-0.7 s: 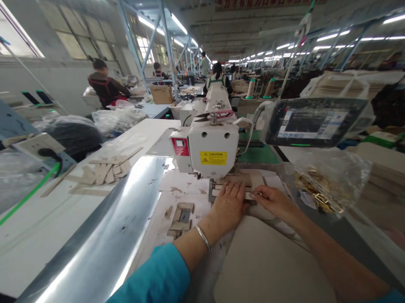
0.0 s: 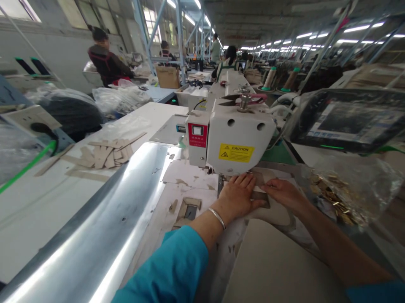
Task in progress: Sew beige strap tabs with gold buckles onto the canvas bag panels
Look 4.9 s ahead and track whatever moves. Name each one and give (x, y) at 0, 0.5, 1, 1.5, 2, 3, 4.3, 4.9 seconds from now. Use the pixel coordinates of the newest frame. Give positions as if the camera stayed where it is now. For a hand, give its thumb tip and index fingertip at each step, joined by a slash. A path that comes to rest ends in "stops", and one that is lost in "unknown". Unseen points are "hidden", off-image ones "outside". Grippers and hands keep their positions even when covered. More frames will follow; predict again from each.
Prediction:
beige strap tab: (247, 186) (250, 187) (252, 189) (251, 187) (251, 187) (243, 187) (247, 187) (229, 184)
gold metal buckle: hidden hidden (268, 191) (267, 185) (270, 190) (269, 194) (269, 191) (249, 188)
left hand: (266, 202)/(256, 178) (253, 208)/(239, 185) (253, 207)/(246, 186) (250, 204)/(247, 186) (250, 204)/(247, 186) (267, 206)/(268, 193) (235, 201)/(236, 195) (218, 198)/(215, 194)
right hand: (261, 186)/(264, 191) (259, 187)/(265, 192) (258, 188)/(270, 193) (263, 186)/(271, 188) (261, 186)/(272, 187) (264, 189)/(269, 191) (266, 189)/(270, 193) (247, 187)/(249, 190)

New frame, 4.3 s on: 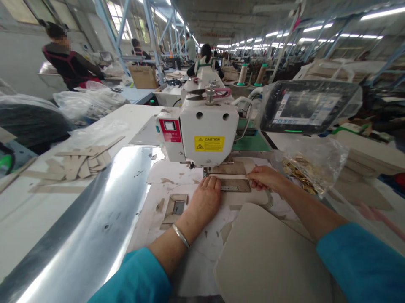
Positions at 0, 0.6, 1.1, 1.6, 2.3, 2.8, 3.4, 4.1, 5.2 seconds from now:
beige canvas bag panel: (238, 182) (238, 182) (238, 182) (238, 182) (238, 182) (239, 183) (265, 173) (326, 205) (289, 177)
beige strap tab: (229, 177) (212, 176) (194, 174) (212, 172) (226, 173) (226, 175) (257, 170) (316, 201) (305, 184)
gold metal buckle: (249, 178) (231, 177) (212, 174) (229, 173) (247, 174) (246, 175) (281, 165) (368, 212) (356, 139)
left hand: (218, 191)/(219, 186) (203, 191)/(200, 187) (186, 189)/(182, 185) (202, 192)/(202, 181) (210, 203)/(217, 193) unknown
right hand: (247, 176)/(250, 179) (229, 177)/(232, 179) (210, 175)/(213, 177) (228, 173)/(229, 175) (244, 173)/(247, 175) (245, 177)/(248, 178) (274, 168)/(277, 169) (368, 213)/(372, 211) outside/(355, 116)

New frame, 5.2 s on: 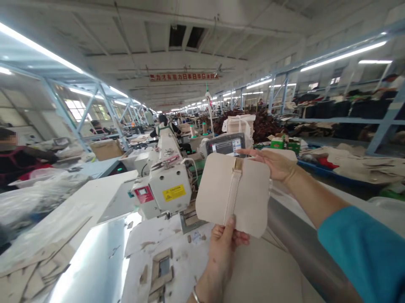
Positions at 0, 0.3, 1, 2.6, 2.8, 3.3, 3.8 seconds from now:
beige canvas bag panel: (233, 194) (231, 195) (233, 202) (276, 158) stops
gold metal buckle: (238, 165) (228, 175) (238, 174) hidden hidden hidden hidden
beige canvas bag panel: (259, 274) (259, 274) (259, 274) (242, 278) (235, 276) (237, 234) (247, 250)
left hand: (236, 216)/(240, 225) (239, 215)/(244, 222) (246, 219)/(252, 233) outside/(298, 280) outside/(283, 278) (212, 229)/(218, 234) (214, 249)/(220, 235)
right hand: (251, 153)/(237, 154) (250, 175)/(237, 175) (243, 179)/(233, 186) (297, 230)/(290, 219) (245, 245)/(240, 237) (252, 230)/(243, 224) unknown

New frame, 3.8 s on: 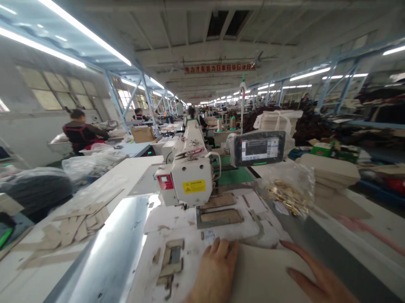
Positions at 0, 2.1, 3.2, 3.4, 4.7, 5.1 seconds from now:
beige canvas bag panel: (269, 274) (227, 214) (227, 216) stops
left hand: (228, 257)/(237, 244) (220, 264)/(224, 245) (218, 258)/(227, 243) (219, 259)/(227, 243) (187, 259)/(190, 249) unknown

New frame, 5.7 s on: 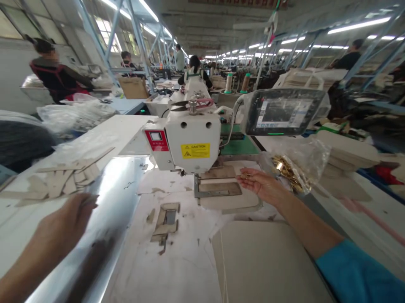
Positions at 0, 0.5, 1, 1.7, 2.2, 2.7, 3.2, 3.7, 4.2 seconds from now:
beige strap tab: (94, 200) (221, 193) (219, 181) (213, 182) (221, 184) (225, 181) stops
gold metal buckle: (243, 176) (250, 177) (243, 188) (235, 192) (236, 187) (241, 178) (241, 175) (241, 172) (239, 171)
left hand: (104, 203)/(105, 199) (218, 197)/(219, 195) (233, 192)/(237, 189) (234, 196)/(231, 169) (235, 197)/(228, 178) (236, 197)/(221, 178) (233, 196)/(215, 177) (231, 196)/(219, 178) (232, 195)/(219, 177)
right hand: (247, 177)/(243, 172) (248, 176)/(245, 175) (243, 189)/(231, 180) (239, 201)/(231, 176) (231, 184)/(241, 191) (228, 176)/(238, 183) (229, 177)/(234, 179) (234, 176)/(237, 171) (234, 175)/(235, 170)

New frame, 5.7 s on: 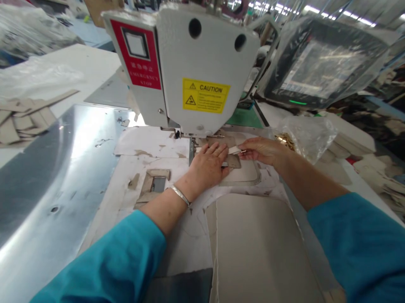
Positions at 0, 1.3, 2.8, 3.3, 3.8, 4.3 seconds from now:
beige strap tab: (228, 151) (227, 151) (219, 150) (202, 150) (179, 149) (197, 146)
gold metal buckle: (244, 151) (242, 155) (239, 152) (223, 151) (201, 150) (218, 148)
left hand: (231, 167)/(229, 149) (230, 167)/(228, 151) (207, 168)/(203, 156) (191, 164)/(180, 155) (167, 161)/(156, 151) (183, 161)/(174, 151)
right hand: (237, 148)/(241, 146) (235, 154)/(241, 154) (237, 152)/(243, 154) (221, 152)/(227, 153) (201, 150)/(205, 151) (216, 148)/(219, 150)

